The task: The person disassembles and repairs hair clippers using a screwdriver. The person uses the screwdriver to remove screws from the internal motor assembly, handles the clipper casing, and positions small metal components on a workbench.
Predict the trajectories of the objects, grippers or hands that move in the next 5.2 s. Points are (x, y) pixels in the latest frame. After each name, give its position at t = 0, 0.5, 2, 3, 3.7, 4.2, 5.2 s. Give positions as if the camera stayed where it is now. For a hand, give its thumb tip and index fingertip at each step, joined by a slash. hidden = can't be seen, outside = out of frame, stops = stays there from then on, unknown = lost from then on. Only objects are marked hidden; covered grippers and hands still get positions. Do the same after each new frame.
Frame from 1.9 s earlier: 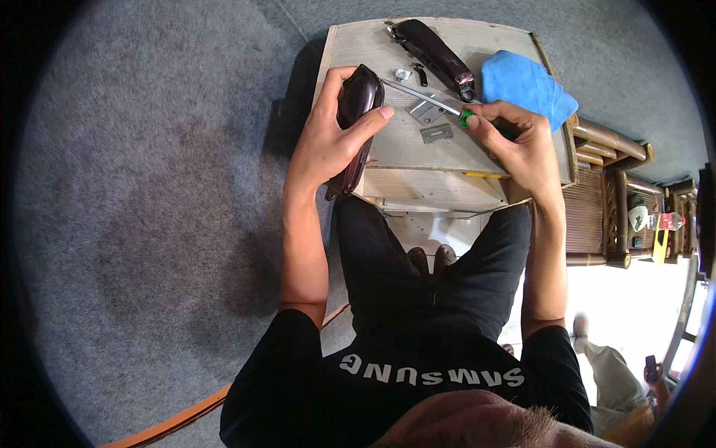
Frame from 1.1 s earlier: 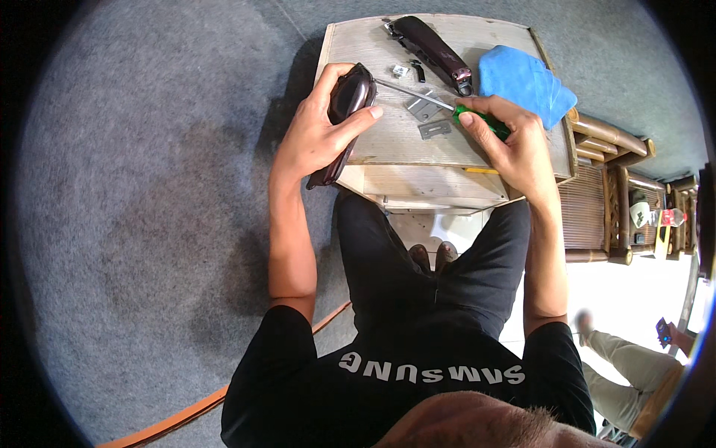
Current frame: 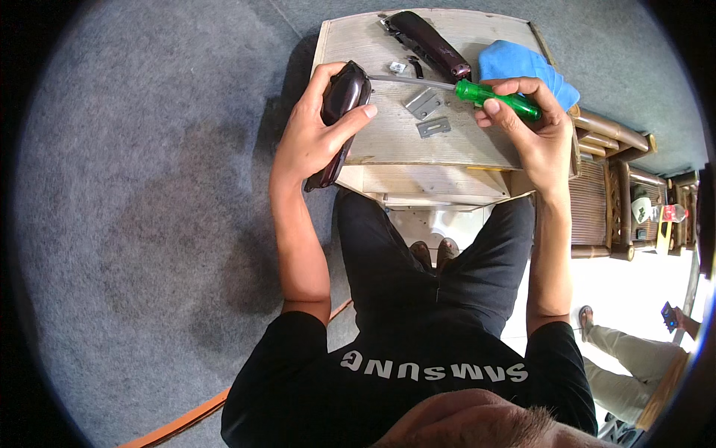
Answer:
maroon and black hair clipper with hanging loop: (341, 123) (340, 123) (336, 125) (346, 120) (326, 113) (338, 112) (355, 121)
green-handled screwdriver: (458, 88) (455, 87) (445, 95) (458, 108) (488, 76) (483, 81) (486, 89)
left hand: (375, 109)/(356, 76) (373, 110)/(355, 78) (367, 105)/(346, 76) (379, 114)/(365, 81) (318, 67)/(329, 90) (301, 69)/(356, 66) (359, 84)/(347, 61)
right hand: (490, 105)/(492, 87) (494, 99)/(502, 90) (474, 109)/(491, 107) (460, 115)/(471, 110) (463, 85)/(473, 94) (464, 96)/(473, 101) (463, 100)/(468, 99)

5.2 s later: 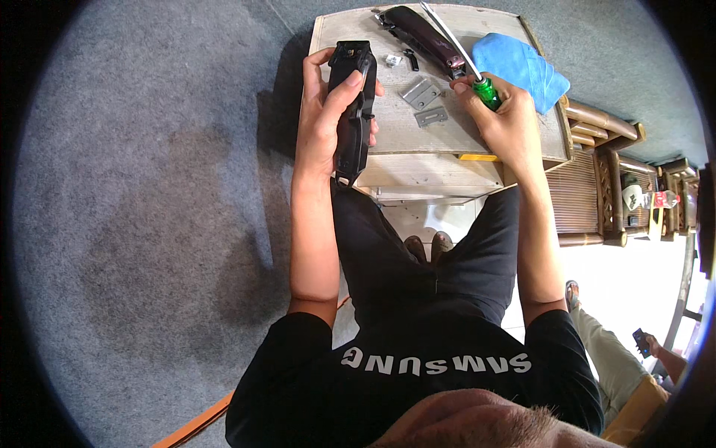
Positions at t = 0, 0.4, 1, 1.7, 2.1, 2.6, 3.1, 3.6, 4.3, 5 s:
maroon and black hair clipper with hanging loop: (354, 112) (350, 114) (346, 110) (347, 109) (346, 110) (337, 107) (345, 109) (364, 115) (367, 119) (366, 121)
green-handled screwdriver: (480, 80) (480, 81) (442, 51) (406, 51) (464, 54) (525, 41) (500, 89) (512, 73) (421, 93) (428, 96)
small silver metal bracket: hidden hidden hidden hidden hidden (483, 93) (470, 91) (474, 66) (376, 76) (371, 84)
left hand: (359, 74)/(345, 54) (342, 73)/(352, 61) (333, 67)/(348, 67) (312, 67)/(360, 75) (318, 66)/(352, 73) (303, 66)/(340, 72) (320, 65)/(341, 60) (358, 70)/(357, 54) (378, 85)/(365, 56) (390, 87)/(366, 53)
right hand: (459, 90)/(463, 90) (459, 90)/(466, 93) (433, 63)/(441, 62) (425, 68)/(434, 64) (455, 69)/(459, 60) (491, 39)/(492, 38) (488, 97)/(496, 88) (484, 82)/(487, 74) (396, 99)/(391, 72) (401, 98)/(393, 73)

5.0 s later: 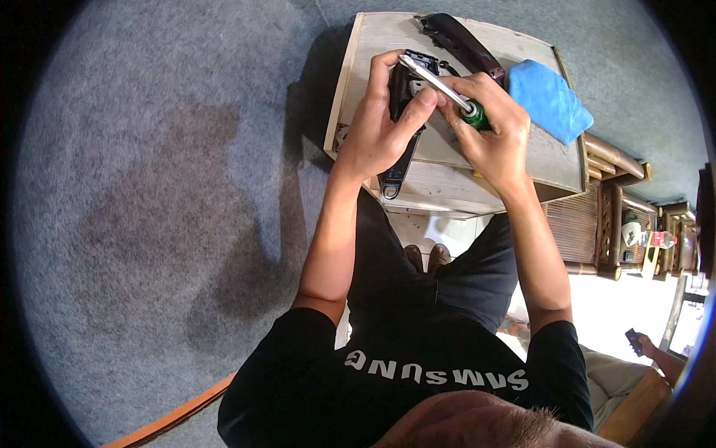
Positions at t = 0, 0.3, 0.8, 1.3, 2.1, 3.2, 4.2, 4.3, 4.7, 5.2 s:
maroon and black hair clipper with hanging loop: (405, 122) (405, 123) (405, 122) (407, 124) (408, 126) (409, 125) (410, 125) (410, 125) (403, 124) (379, 122)
small silver metal bracket: (418, 87) (423, 82) (416, 85) (418, 86) (421, 88) (422, 88) (425, 82) (427, 81) (410, 74) (375, 71)
left hand: (436, 94)/(413, 56) (435, 96)/(414, 69) (434, 94)/(411, 65) (424, 96)/(409, 66) (425, 99)/(413, 67) (434, 99)/(416, 67) (429, 90)/(413, 60) (429, 90)/(415, 60) (400, 81)/(409, 63) (353, 70)/(399, 62)
right hand: (440, 106)/(439, 80) (441, 104)/(440, 78) (437, 108)/(436, 80) (433, 111)/(436, 83) (438, 108)/(440, 85) (443, 109)/(442, 82) (439, 105)/(443, 82) (439, 103)/(444, 80) (438, 103)/(443, 66) (441, 101)/(447, 67)

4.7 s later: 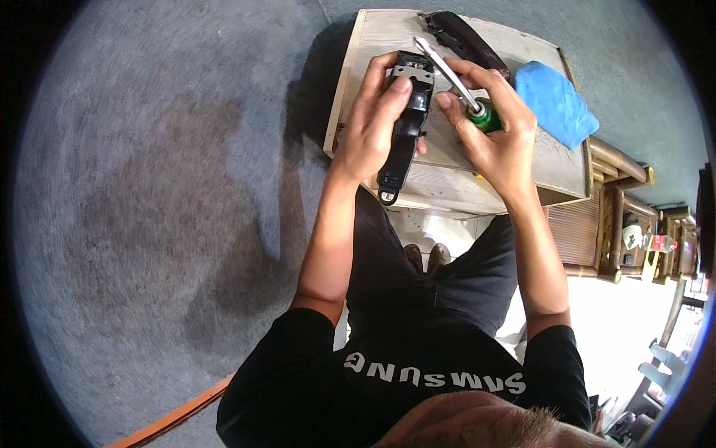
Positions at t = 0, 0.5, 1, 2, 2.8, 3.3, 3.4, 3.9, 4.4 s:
maroon and black hair clipper with hanging loop: (405, 125) (380, 123) (370, 124) (377, 125) (379, 122) (393, 125) stops
green-handled screwdriver: (474, 108) (475, 106) (472, 100) (462, 62) (478, 72) (482, 94) (478, 95) (469, 96) (461, 100)
small silver metal bracket: (413, 74) (375, 71) (360, 73) (374, 66) (378, 67) (400, 73) (402, 74) stops
small black plastic lever: (454, 68) (454, 68) (454, 68) (454, 68) (444, 65) (433, 80) (434, 81) (432, 83) (429, 85)
left hand: (402, 81)/(411, 62) (353, 69)/(401, 61) (328, 63)/(393, 66) (350, 58)/(402, 66) (353, 57)/(402, 67) (381, 64)/(412, 78) (385, 65)/(414, 82) (393, 65)/(415, 85) (395, 67)/(413, 80)
right hand: (441, 104)/(448, 66) (444, 103)/(452, 67) (447, 99)/(454, 69) (462, 78)/(476, 75) (455, 82)/(459, 80) (438, 96)/(436, 81) (438, 97)/(436, 81) (433, 101)/(439, 85) (426, 104)/(440, 92)

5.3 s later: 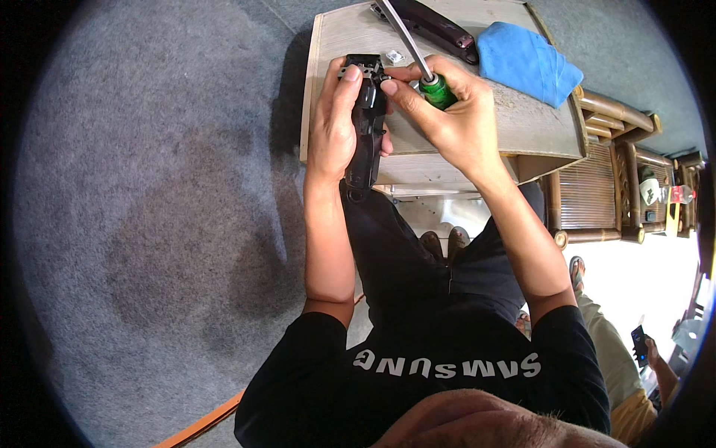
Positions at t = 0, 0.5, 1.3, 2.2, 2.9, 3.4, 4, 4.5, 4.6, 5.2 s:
green-handled screwdriver: (430, 80) (430, 80) (432, 77) (430, 68) (429, 77) (432, 65) (432, 66) (424, 64) (430, 62) (483, 83)
small silver metal bracket: (364, 73) (364, 73) (364, 75) (360, 73) (361, 71) (358, 75) (360, 84) (359, 82) (352, 78) (348, 74)
left hand: (349, 68)/(378, 74) (351, 66)/(376, 74) (350, 68)/(375, 73) (359, 68)/(373, 67) (358, 67)/(370, 62) (354, 68)/(374, 69) (380, 92)/(384, 77) (392, 94)/(382, 72) (385, 91)/(375, 71) (384, 87)/(370, 69)
right hand: (390, 90)/(395, 80) (388, 89)/(397, 79) (390, 90)/(393, 76) (392, 84)/(399, 88) (392, 86)/(397, 88) (389, 84)/(393, 84) (389, 99)/(389, 98) (395, 87)/(392, 85) (417, 81)/(409, 70) (489, 106)/(491, 78)

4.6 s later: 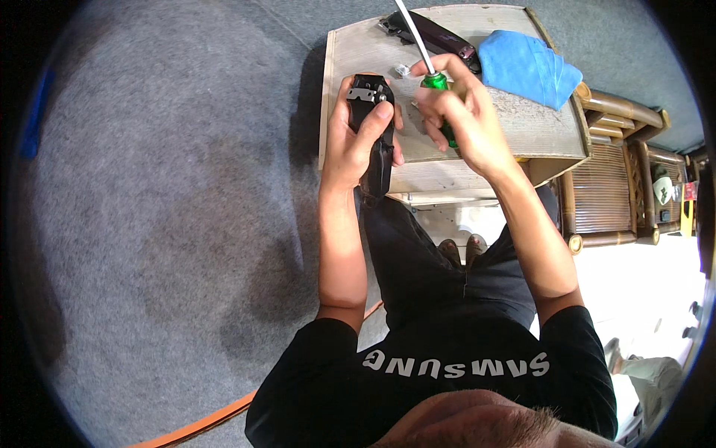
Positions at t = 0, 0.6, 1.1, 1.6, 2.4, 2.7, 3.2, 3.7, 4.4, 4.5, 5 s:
maroon and black hair clipper with hanging loop: (375, 138) (373, 136) (373, 133) (373, 135) (363, 132) stops
green-handled screwdriver: (433, 75) (484, 92) (476, 106) (476, 105) (473, 90) (472, 82) (467, 82) stops
small silver metal bracket: (362, 94) (358, 90) (356, 86) (358, 86) (356, 82) stops
left hand: (392, 105)/(384, 86) (391, 101)/(379, 85) (386, 93)/(372, 84) (388, 93)/(375, 82) (387, 95)/(373, 79) (391, 100)/(373, 80) (395, 111)/(369, 81) (395, 110)/(368, 77) (394, 111)/(371, 83) (394, 111)/(371, 83) (396, 109)/(367, 78)
right hand: (421, 95)/(414, 84) (490, 114)/(491, 86) (489, 123)/(485, 104) (489, 121)/(483, 100) (519, 98)/(522, 85) (520, 81)/(515, 75) (517, 83)/(513, 81) (520, 78)/(516, 84) (512, 84)/(512, 85) (514, 82)/(514, 83) (507, 89)/(516, 84)

